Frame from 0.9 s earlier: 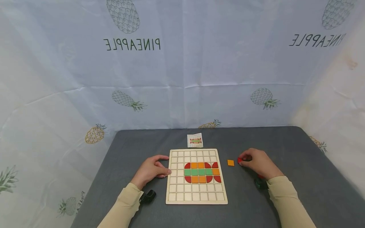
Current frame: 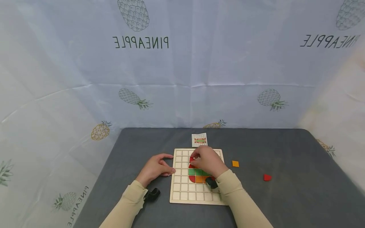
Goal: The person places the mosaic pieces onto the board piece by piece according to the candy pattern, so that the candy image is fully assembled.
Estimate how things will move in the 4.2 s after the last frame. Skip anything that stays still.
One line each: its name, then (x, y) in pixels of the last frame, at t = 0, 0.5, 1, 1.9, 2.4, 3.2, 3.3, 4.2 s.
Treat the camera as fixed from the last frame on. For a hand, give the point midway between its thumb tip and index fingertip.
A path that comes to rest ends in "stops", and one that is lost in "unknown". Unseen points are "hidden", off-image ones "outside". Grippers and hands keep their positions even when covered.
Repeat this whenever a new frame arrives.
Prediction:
red quarter-circle mosaic tile: (192, 160) (185, 163) (184, 165) stops
orange square mosaic tile: (236, 164) (236, 164) (236, 164) (236, 164) (236, 164) (236, 164) (235, 164) (213, 163)
right hand: (191, 164) (184, 167) (184, 167) (222, 164) (239, 167) (239, 168) (238, 168) (215, 167)

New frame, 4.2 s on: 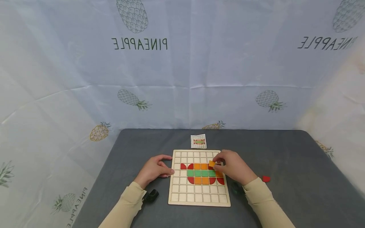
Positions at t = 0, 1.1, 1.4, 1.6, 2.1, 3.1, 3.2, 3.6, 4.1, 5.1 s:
orange square mosaic tile: (212, 164) (183, 172) stops
red quarter-circle mosaic tile: (266, 179) (266, 179) (266, 179) (266, 179) (266, 179) (267, 179) (267, 178) (264, 178) (237, 170) (188, 178)
right hand: (214, 168) (184, 176) (184, 176) (184, 176) (193, 173) (268, 181) (268, 182) (264, 183) (237, 174) (186, 182)

